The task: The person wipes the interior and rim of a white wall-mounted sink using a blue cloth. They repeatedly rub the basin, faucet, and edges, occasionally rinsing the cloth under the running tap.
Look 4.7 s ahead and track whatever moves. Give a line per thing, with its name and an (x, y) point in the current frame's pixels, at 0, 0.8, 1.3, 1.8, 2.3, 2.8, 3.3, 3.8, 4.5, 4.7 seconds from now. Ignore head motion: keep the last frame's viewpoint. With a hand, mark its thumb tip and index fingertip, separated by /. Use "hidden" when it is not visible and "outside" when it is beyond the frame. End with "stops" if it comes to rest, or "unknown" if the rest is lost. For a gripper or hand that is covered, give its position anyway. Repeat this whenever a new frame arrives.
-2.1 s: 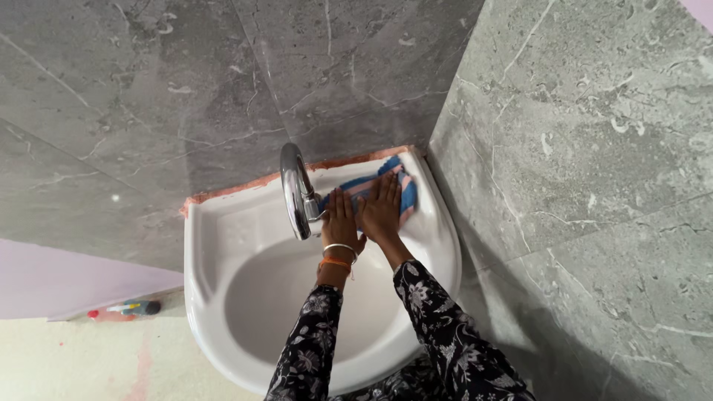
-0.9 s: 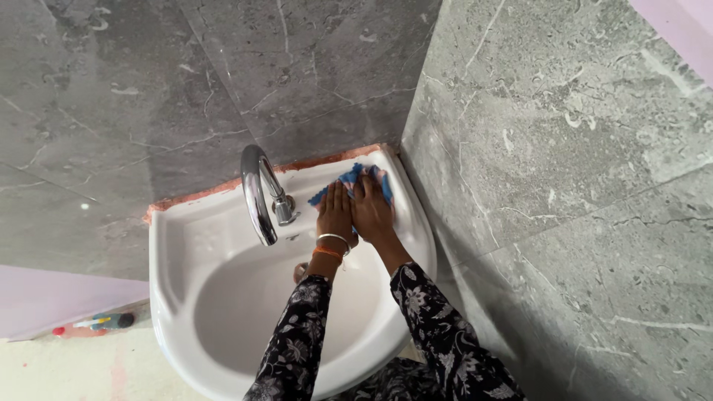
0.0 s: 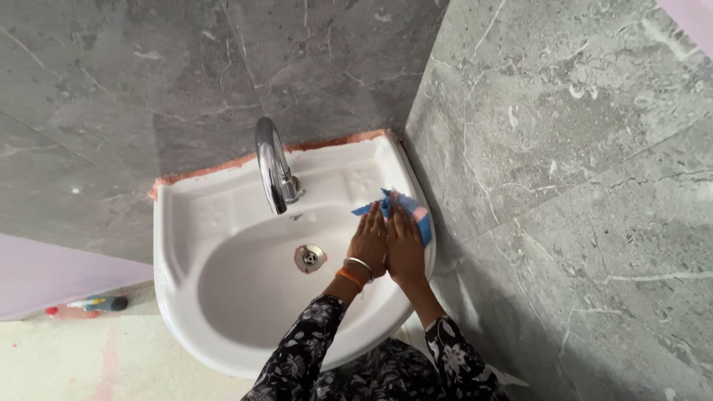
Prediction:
blue and pink striped cloth: (396, 214) (410, 249) (363, 324) (291, 349) (218, 341) (191, 296) (190, 266) (194, 242) (193, 215) (194, 216)
left hand: (382, 256)/(382, 216) (393, 292)/(401, 259) (347, 369)/(345, 355) (295, 385)/(285, 360) (240, 385)/(217, 358) (212, 333)/(194, 309) (200, 299)/(178, 277) (181, 249)/(173, 226) (183, 218)/(169, 195) (196, 211)/(166, 190)
right hand: (389, 241)/(391, 212) (396, 276)/(414, 245) (339, 349)/(350, 317) (287, 380)/(285, 342) (222, 379)/(205, 347) (199, 331)/(179, 297) (187, 294)/(179, 261) (173, 242)/(184, 210) (175, 220)/(171, 191) (182, 220)/(182, 189)

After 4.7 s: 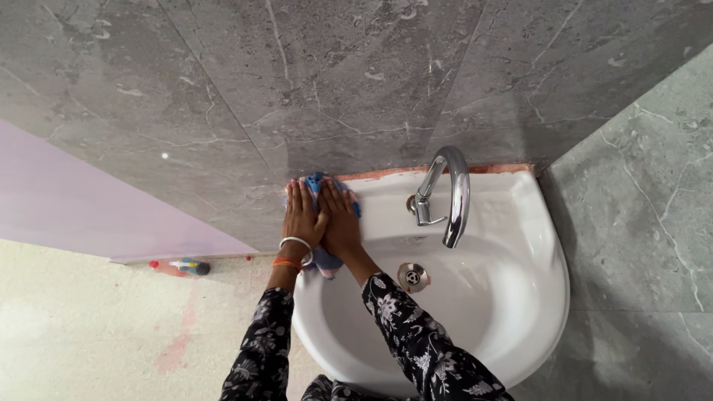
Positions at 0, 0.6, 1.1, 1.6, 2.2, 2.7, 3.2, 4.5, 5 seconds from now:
blue and pink striped cloth: (322, 214) (338, 200) (372, 195) (353, 211) (367, 211) (375, 216) (391, 230) (408, 228) (408, 228)
left hand: (324, 209)/(300, 182) (369, 215)/(342, 194) (392, 221)/(377, 196) (363, 230)/(333, 209) (387, 229)/(361, 200) (402, 238)/(379, 205) (423, 256)/(406, 219) (399, 221)/(407, 205) (398, 216)/(407, 207)
right hand: (313, 216)/(319, 185) (358, 202)/(368, 175) (387, 193)/(407, 172) (336, 226)/(351, 199) (362, 231)/(380, 200) (375, 227)/(389, 201) (423, 250)/(425, 222) (421, 218)/(424, 201) (427, 223)/(429, 209)

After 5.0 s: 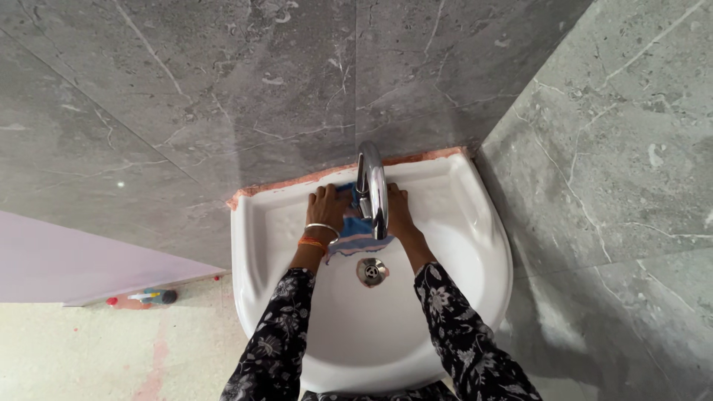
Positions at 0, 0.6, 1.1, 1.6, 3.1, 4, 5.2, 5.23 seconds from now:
blue and pink striped cloth: (355, 221) (357, 222) (388, 213) (429, 210) (415, 196) (406, 175) (423, 188) (421, 189)
left hand: (343, 211)/(350, 200) (344, 227)/(354, 205) (391, 236)/(386, 211) (414, 216)/(410, 213) (383, 186)/(362, 154) (381, 179)/(359, 152) stops
right hand: (374, 212)/(374, 198) (390, 223)/(388, 200) (397, 206)/(389, 188) (448, 196)/(446, 196) (384, 210)/(387, 190) (384, 181)/(384, 170) (396, 191)/(399, 182) (392, 194)/(392, 182)

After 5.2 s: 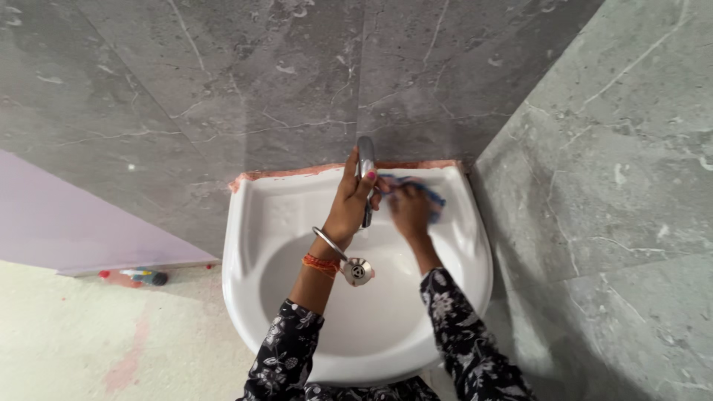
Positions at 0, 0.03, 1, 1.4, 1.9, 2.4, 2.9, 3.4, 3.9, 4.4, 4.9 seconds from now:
blue and pink striped cloth: (414, 196) (412, 197) (444, 222) (473, 248) (464, 295) (444, 309) (354, 366) (245, 331) (273, 222) (322, 180) (327, 181)
left hand: (371, 175)/(356, 147) (371, 175)/(356, 148) (375, 175)/(360, 148) (380, 175)/(367, 147) (377, 173)/(363, 146) (377, 174)/(359, 146) (380, 184)/(359, 144) (374, 181)/(351, 141) (374, 182)/(352, 147) (304, 208)/(300, 193) (311, 246)/(301, 209)
right hand: (389, 196)/(392, 188) (385, 198)/(386, 187) (439, 244)/(440, 230) (472, 262)/(475, 251) (461, 314)/(461, 300) (442, 329)/(440, 309) (342, 375)/(335, 367) (278, 358)/(280, 355) (292, 277)/(291, 272) (334, 185)/(331, 173) (337, 182)/(337, 178)

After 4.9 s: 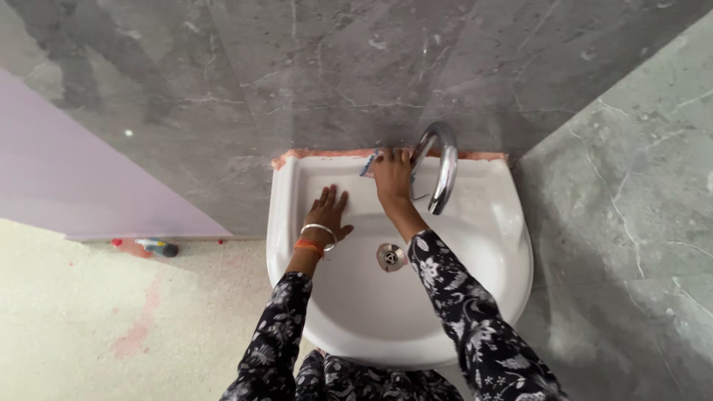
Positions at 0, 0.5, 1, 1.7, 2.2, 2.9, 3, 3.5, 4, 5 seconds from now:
blue and pink striped cloth: (374, 164) (352, 182) (448, 195) (443, 191) (445, 186) (395, 292) (382, 304) (384, 284) (389, 289) (418, 304)
left hand: (352, 229)/(344, 190) (348, 232)/(345, 191) (347, 234)/(346, 193) (347, 235)/(346, 194) (344, 235)/(345, 194) (386, 264)/(388, 257) (378, 280)/(380, 274) (369, 314)/(376, 299) (375, 320)/(378, 308) (426, 345)/(420, 339)
right hand: (385, 166)/(385, 162) (362, 201)/(353, 185) (447, 187)/(448, 175) (424, 189)/(423, 179) (447, 200)/(441, 188) (400, 300)/(393, 299) (378, 314)/(373, 316) (391, 313)/(385, 298) (389, 311)/(385, 291) (418, 335)/(420, 335)

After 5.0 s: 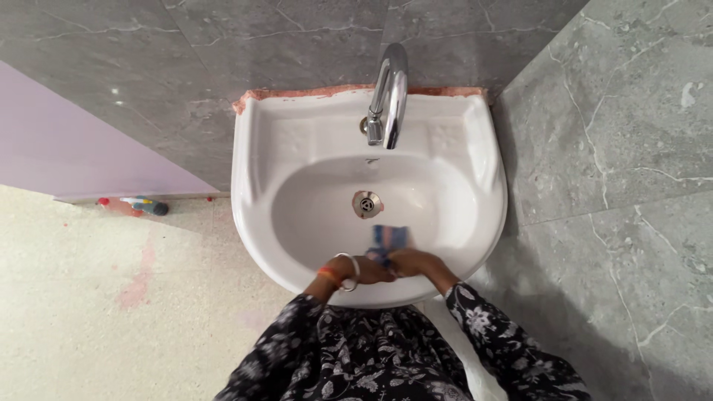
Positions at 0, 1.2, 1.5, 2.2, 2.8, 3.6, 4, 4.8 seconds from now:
blue and pink striped cloth: (389, 244) (426, 192) (431, 212) (362, 248) (294, 186) (316, 171) (345, 156) (324, 206)
left hand: (393, 279)/(391, 276) (462, 250)/(453, 225) (443, 272)/(432, 247) (360, 288)/(357, 274) (281, 220)/(274, 195) (300, 204)/(310, 178) (313, 188)/(334, 163) (311, 252)/(313, 239)
right hand: (391, 273)/(394, 274) (437, 207)/(431, 177) (427, 243)/(438, 210) (366, 264)/(364, 269) (282, 192)/(287, 176) (319, 162)/(305, 166) (368, 151)/(349, 145) (300, 227)/(304, 218)

